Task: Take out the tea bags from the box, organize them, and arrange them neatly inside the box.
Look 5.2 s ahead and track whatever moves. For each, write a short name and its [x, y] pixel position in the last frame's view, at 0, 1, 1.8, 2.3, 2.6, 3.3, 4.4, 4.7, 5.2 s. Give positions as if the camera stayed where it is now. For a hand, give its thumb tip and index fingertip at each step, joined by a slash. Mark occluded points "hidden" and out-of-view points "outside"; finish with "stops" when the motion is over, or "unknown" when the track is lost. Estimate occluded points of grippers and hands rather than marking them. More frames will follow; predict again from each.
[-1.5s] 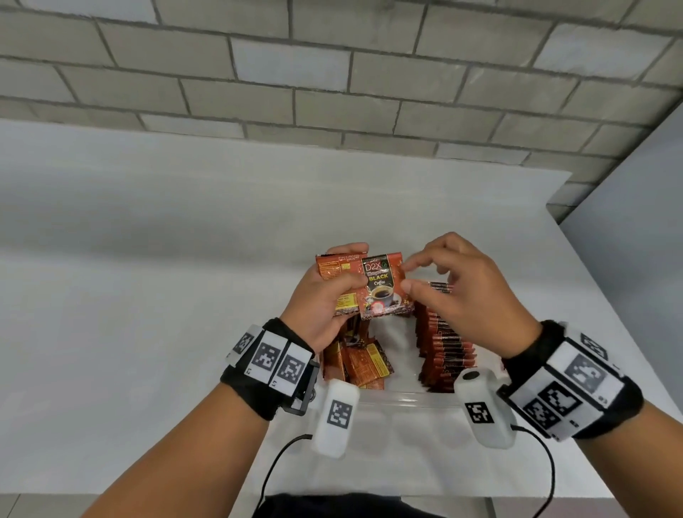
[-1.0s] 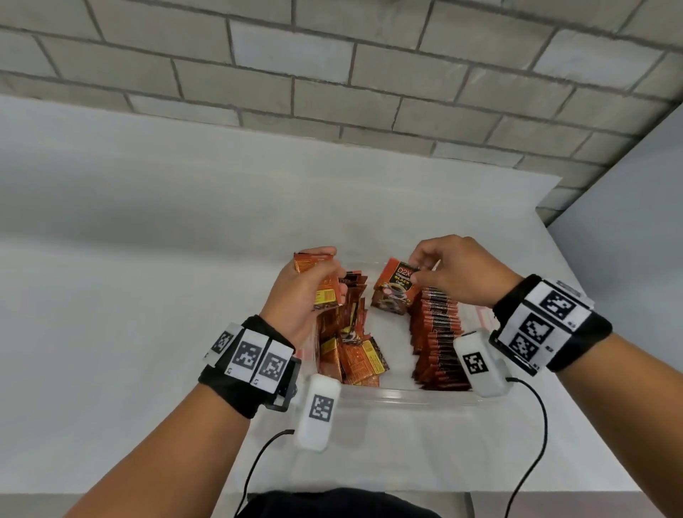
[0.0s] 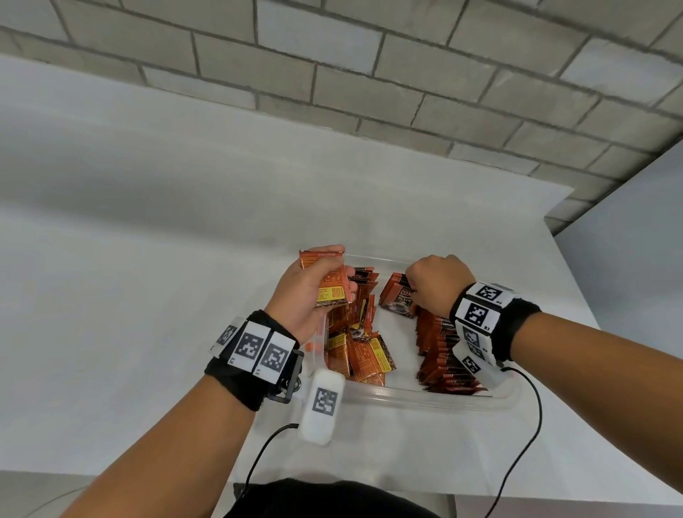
orange and black sachet: hidden [356, 277] [395, 286] [408, 262] [406, 301] [402, 299] [400, 296] [401, 297] [414, 300]
orange and black sachet: [324, 278] [332, 267] [357, 269] [357, 263] [323, 279] [323, 280] [321, 280] [321, 278] [360, 270]
left hand: [341, 258]/[347, 247] [357, 263]/[364, 250] [387, 267]/[387, 248] [390, 278]/[385, 244] [341, 261]/[343, 250] [336, 261]/[342, 252] [333, 260]/[339, 255] [334, 260]/[340, 258] [361, 250]/[369, 246]
right hand: [421, 284]/[421, 288] [413, 268]/[415, 260] [414, 299]/[418, 289] [419, 279]/[419, 271] [429, 298]/[434, 295] [417, 307]/[427, 303] [411, 298]/[418, 284] [412, 298]/[422, 284] [390, 247]/[389, 235]

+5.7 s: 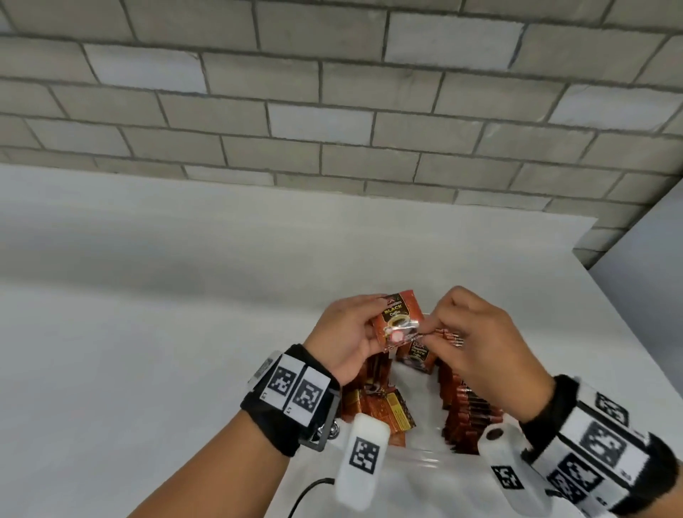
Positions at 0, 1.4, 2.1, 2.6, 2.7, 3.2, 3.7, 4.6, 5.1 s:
orange and black sachet: [398, 318] [418, 349] [413, 350] [414, 352] [414, 351] hidden hidden hidden hidden
stack of orange sachets: hidden [361, 361] [361, 361] [361, 361] [361, 361] [361, 361] [359, 361] [362, 363] [390, 359]
left hand: [386, 299]/[399, 303] [319, 300]/[321, 304] [332, 352]/[331, 332] stops
right hand: [418, 337]/[417, 334] [433, 347]/[434, 338] [433, 343]/[434, 343] [425, 355]/[431, 344] [424, 354]/[429, 340] [390, 383]/[399, 388] [353, 351]/[372, 358] [369, 363]/[370, 365] [391, 353]/[396, 350]

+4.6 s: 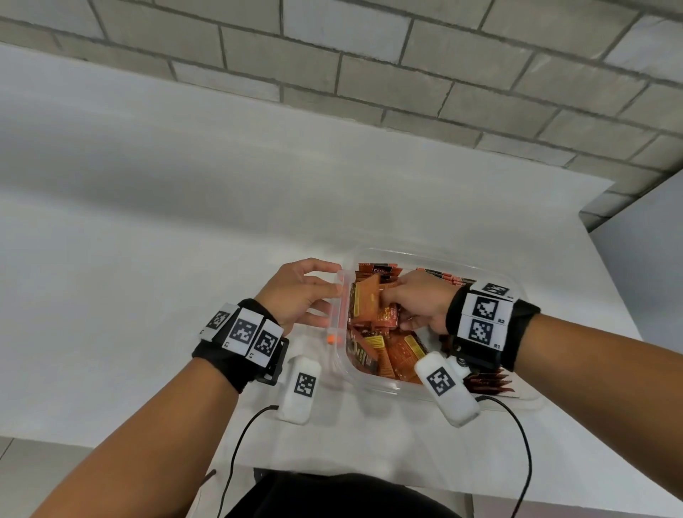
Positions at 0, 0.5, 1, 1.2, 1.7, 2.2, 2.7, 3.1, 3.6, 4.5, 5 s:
stack of orange sachets: [370, 302] [402, 300] [443, 260] [441, 274] [444, 282] [420, 274] [430, 277] [432, 268] [444, 265] [454, 271] [458, 288]
left hand: [343, 287]/[342, 268] [343, 288]/[343, 268] [420, 214]/[408, 223] [472, 255]/[477, 271] [462, 292]/[470, 275] [426, 265]/[436, 265] [450, 274]/[456, 268] [437, 268]/[444, 253] [430, 255]/[443, 243] [445, 275]/[450, 234] [443, 241]/[462, 253]
right hand: [378, 304]/[378, 305] [405, 296]/[408, 293] [469, 258]/[443, 248] [451, 269]/[438, 254] [462, 275]/[465, 242] [505, 267]/[491, 256] [485, 270]/[489, 262] [491, 272]/[481, 260] [484, 270]/[468, 256] [485, 276]/[479, 264] [466, 278]/[459, 256]

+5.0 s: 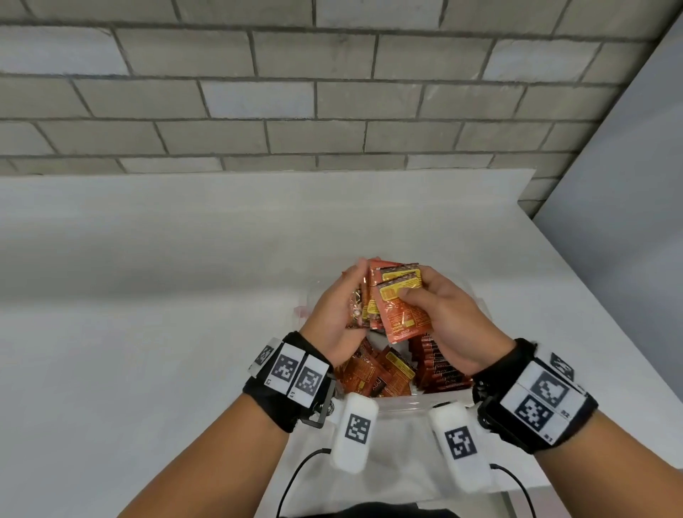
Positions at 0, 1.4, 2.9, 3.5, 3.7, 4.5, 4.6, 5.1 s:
stack of orange sachets: [391, 299] [258, 321] [274, 339] [257, 308] [313, 311] [326, 288] [326, 290] [302, 292]
pile of loose orange sachets: [377, 371] [377, 371] [341, 361] stops
orange and black sachet: hidden hidden hidden hidden [332, 314] [358, 289] [357, 292] [378, 311]
left hand: [365, 261]/[390, 267] [274, 294]/[280, 281] [289, 311]/[295, 309] [269, 290]/[274, 276] [331, 303]/[342, 285] [350, 291]/[353, 261] [353, 298]/[356, 265] [324, 274]/[321, 271]
right hand: [396, 288]/[386, 271] [360, 299]/[371, 315] [335, 327]/[359, 339] [347, 303]/[349, 293] [333, 306]/[329, 272] [364, 307]/[371, 288] [364, 303]/[371, 280] [391, 306]/[392, 298]

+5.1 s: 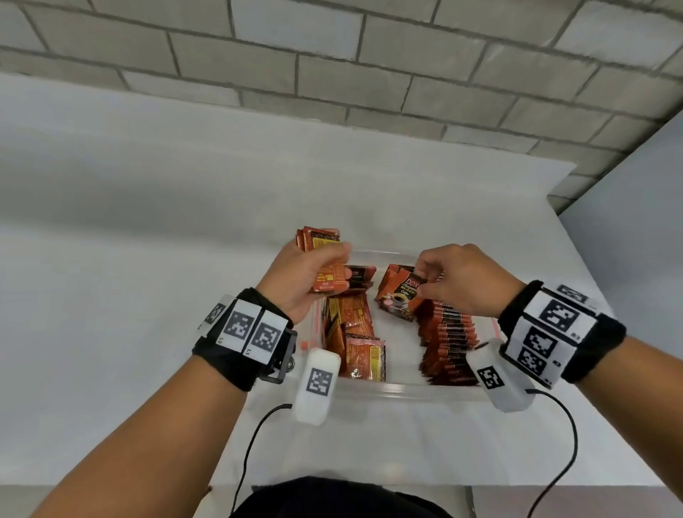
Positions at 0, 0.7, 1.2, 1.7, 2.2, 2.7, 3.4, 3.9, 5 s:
stack of orange sachets: [323, 260] [314, 264] [315, 265] [327, 269] [354, 284] [358, 264] [319, 265] [320, 264] [376, 288]
orange and black sachet: hidden hidden hidden [342, 273] [398, 251] [399, 263] [399, 298] [397, 297] [409, 310]
left hand: [351, 244]/[347, 240] [332, 245]/[335, 247] [332, 246]/[336, 248] [345, 255]/[352, 244] [368, 241]/[383, 267] [390, 257]/[391, 249] [338, 238]/[341, 244] [337, 238]/[341, 246] [421, 265]/[416, 264]
right hand: [415, 289]/[417, 281] [421, 291]/[421, 294] [415, 292]/[415, 286] [394, 263]/[398, 256] [405, 256]/[418, 254] [403, 256]/[397, 237] [413, 302]/[417, 303] [409, 299]/[417, 294] [434, 266]/[443, 259]

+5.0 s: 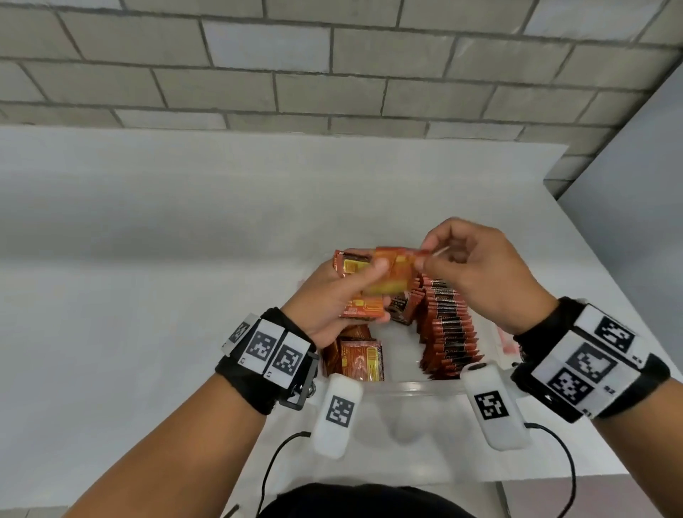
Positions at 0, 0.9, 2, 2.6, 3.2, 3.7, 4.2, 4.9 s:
stack of orange sachets: [357, 287] [332, 269] [289, 272] [288, 271] [288, 273] [317, 282] [318, 267] [294, 282]
orange and black sachet: [393, 270] [373, 270] [390, 301] [389, 301] [393, 302] [384, 309] hidden hidden
orange and black sachet: hidden hidden hidden hidden hidden [343, 283] [344, 276] [397, 305]
left hand: [396, 260]/[396, 260] [367, 264]/[365, 236] [301, 249]/[303, 240] [297, 249]/[300, 240] [294, 251]/[300, 243] [343, 274]/[349, 260] [341, 257]/[350, 241] [310, 253]/[319, 253]
right hand: [413, 260]/[420, 252] [390, 269]/[374, 245] [407, 306]/[414, 301] [402, 307]/[409, 292] [401, 300]/[415, 284] [345, 276]/[337, 243] [354, 301]/[358, 281] [414, 310]/[416, 300]

